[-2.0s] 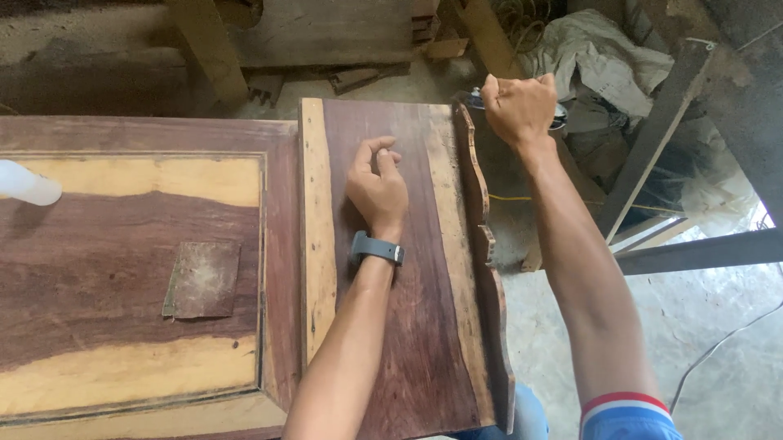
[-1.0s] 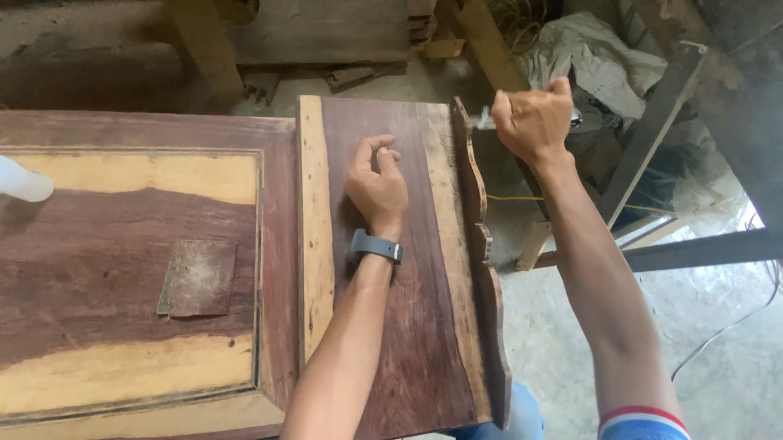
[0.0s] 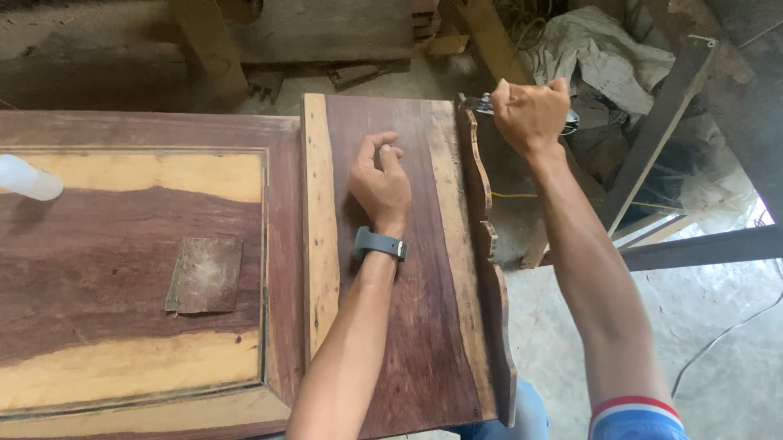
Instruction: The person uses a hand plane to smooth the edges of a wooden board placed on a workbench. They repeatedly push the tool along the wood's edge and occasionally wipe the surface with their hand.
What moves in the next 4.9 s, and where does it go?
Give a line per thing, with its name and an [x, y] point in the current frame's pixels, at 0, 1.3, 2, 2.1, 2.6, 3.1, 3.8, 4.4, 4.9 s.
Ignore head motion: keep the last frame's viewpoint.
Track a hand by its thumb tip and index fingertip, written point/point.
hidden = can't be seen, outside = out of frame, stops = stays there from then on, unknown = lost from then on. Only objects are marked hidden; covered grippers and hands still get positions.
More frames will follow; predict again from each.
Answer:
silver utility knife: [524, 111] [532, 113] [535, 109] [532, 102] [543, 98] [539, 85] [538, 89] [528, 107] [513, 114]
right hand: [508, 82]/[513, 121] [508, 86]/[518, 123] [511, 84]/[522, 120] [509, 73]/[520, 109] [508, 77]/[527, 115] [487, 70]/[519, 101] [487, 81]/[520, 109] [502, 83]/[515, 117] [502, 81]/[504, 113]

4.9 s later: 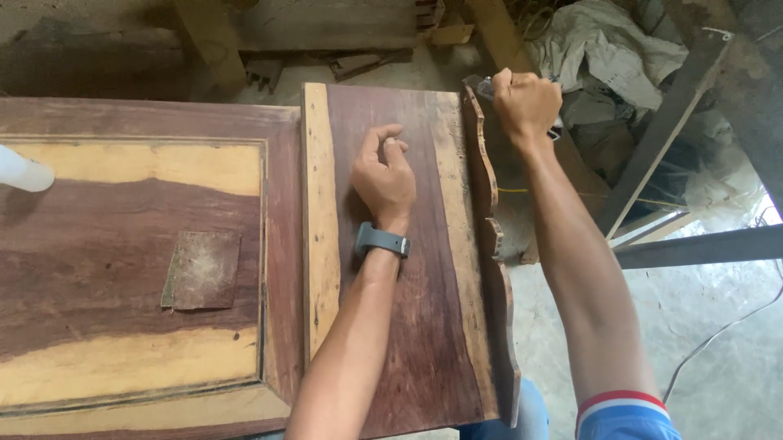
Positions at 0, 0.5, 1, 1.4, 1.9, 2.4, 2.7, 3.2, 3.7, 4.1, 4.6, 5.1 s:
silver utility knife: [520, 108] [523, 119] [531, 120] [544, 88] [535, 68] [547, 85] [541, 170] [513, 101] [501, 120] [490, 101] [525, 215] [573, 234]
left hand: [386, 143]/[401, 132] [391, 144]/[403, 132] [389, 142]/[403, 132] [386, 143]/[400, 132] [384, 144]/[399, 132] [385, 142]/[399, 130] [391, 142]/[404, 131] [396, 143]/[409, 132] [406, 143]/[419, 133] [409, 142]/[423, 132] [424, 148]/[439, 137] [606, 257]/[583, 236]
right hand: [510, 73]/[511, 106] [511, 87]/[510, 117] [522, 86]/[520, 121] [500, 59]/[524, 99] [481, 47]/[513, 73] [521, 57]/[532, 106] [533, 138]/[536, 149] [500, 102]/[503, 82] [492, 124]/[495, 109] [486, 107]/[487, 94] [540, 190]/[531, 181] [572, 224]/[559, 222]

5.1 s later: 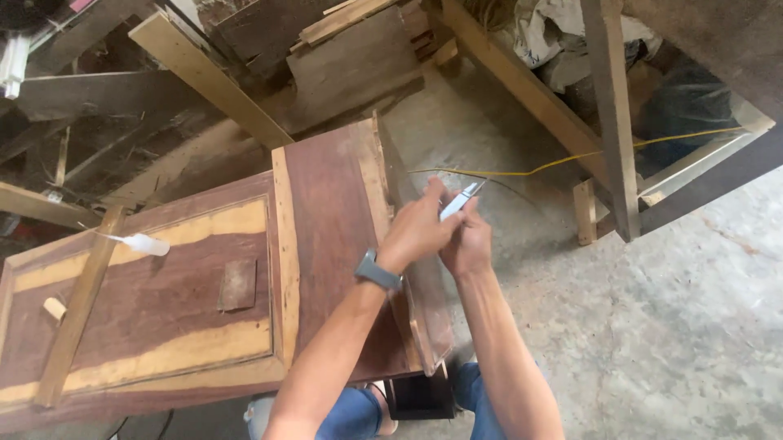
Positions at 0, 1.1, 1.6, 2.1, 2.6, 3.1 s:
silver utility knife: [456, 204] [335, 125] [333, 136] [334, 141] [334, 136] [331, 141]
left hand: [462, 216]/[450, 203] [354, 129]/[345, 116] [354, 128]/[345, 124] [357, 135]/[351, 133] [357, 125]/[350, 121] [354, 133]/[349, 130]
right hand: [476, 195]/[457, 197] [462, 207]/[450, 197] [465, 208]/[457, 199] [470, 203]/[462, 195] stops

